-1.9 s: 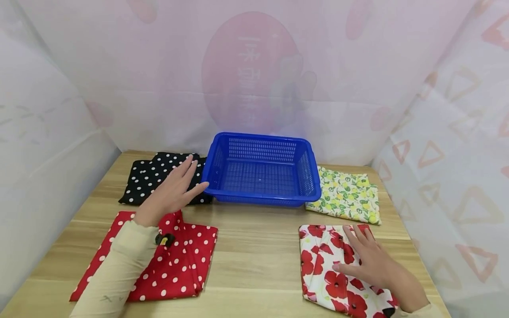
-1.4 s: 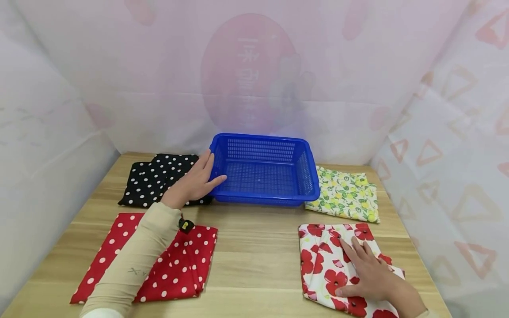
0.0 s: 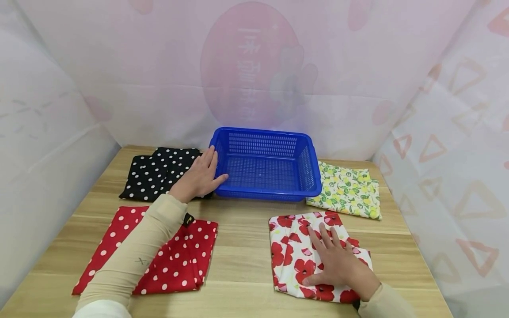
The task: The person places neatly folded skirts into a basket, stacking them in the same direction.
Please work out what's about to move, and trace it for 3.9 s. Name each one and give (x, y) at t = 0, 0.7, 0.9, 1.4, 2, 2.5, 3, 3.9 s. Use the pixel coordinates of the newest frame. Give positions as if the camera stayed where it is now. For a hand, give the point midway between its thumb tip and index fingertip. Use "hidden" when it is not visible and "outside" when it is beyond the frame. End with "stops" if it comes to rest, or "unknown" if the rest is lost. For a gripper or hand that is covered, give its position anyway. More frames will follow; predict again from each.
white skirt with red flowers: (314, 256) (289, 253) (281, 251) (279, 252) (279, 252) (279, 252) (280, 252) (288, 247)
right hand: (298, 251) (271, 250) (264, 249) (268, 241) (320, 240) (315, 246) (299, 249) (310, 238)

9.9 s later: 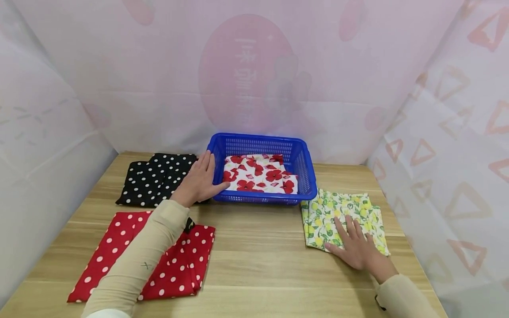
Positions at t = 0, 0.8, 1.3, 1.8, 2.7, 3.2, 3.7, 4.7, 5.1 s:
lemon print skirt: (344, 221) (339, 240) (330, 246) (310, 247) (281, 246) (280, 246) (280, 246) (283, 249) (280, 257)
right hand: (322, 230) (318, 250) (308, 256) (289, 258) (259, 258) (287, 233) (313, 235) (308, 247) (307, 253)

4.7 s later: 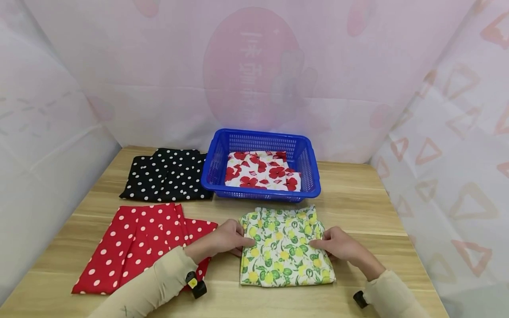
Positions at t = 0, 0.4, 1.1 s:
lemon print skirt: (285, 246) (282, 254) (280, 208)
left hand: (246, 241) (243, 244) (232, 196)
right hand: (310, 245) (309, 250) (308, 203)

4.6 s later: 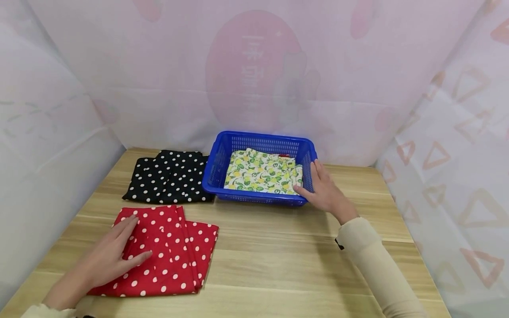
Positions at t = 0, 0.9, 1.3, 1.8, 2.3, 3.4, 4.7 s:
red polka dot skirt: (154, 252) (158, 252) (172, 253) (202, 252) (232, 251) (253, 249) (254, 252)
left hand: (140, 237) (144, 245) (158, 246) (187, 245) (215, 243) (219, 227) (209, 243)

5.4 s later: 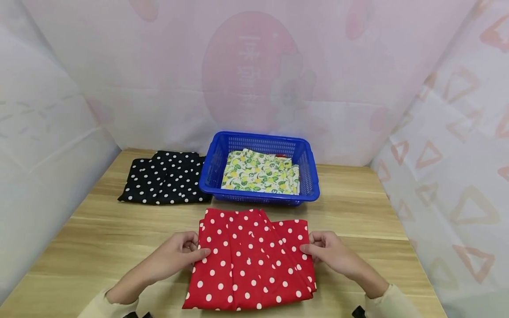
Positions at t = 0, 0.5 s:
red polka dot skirt: (251, 260) (254, 220)
left hand: (202, 249) (199, 211)
right hand: (296, 248) (300, 210)

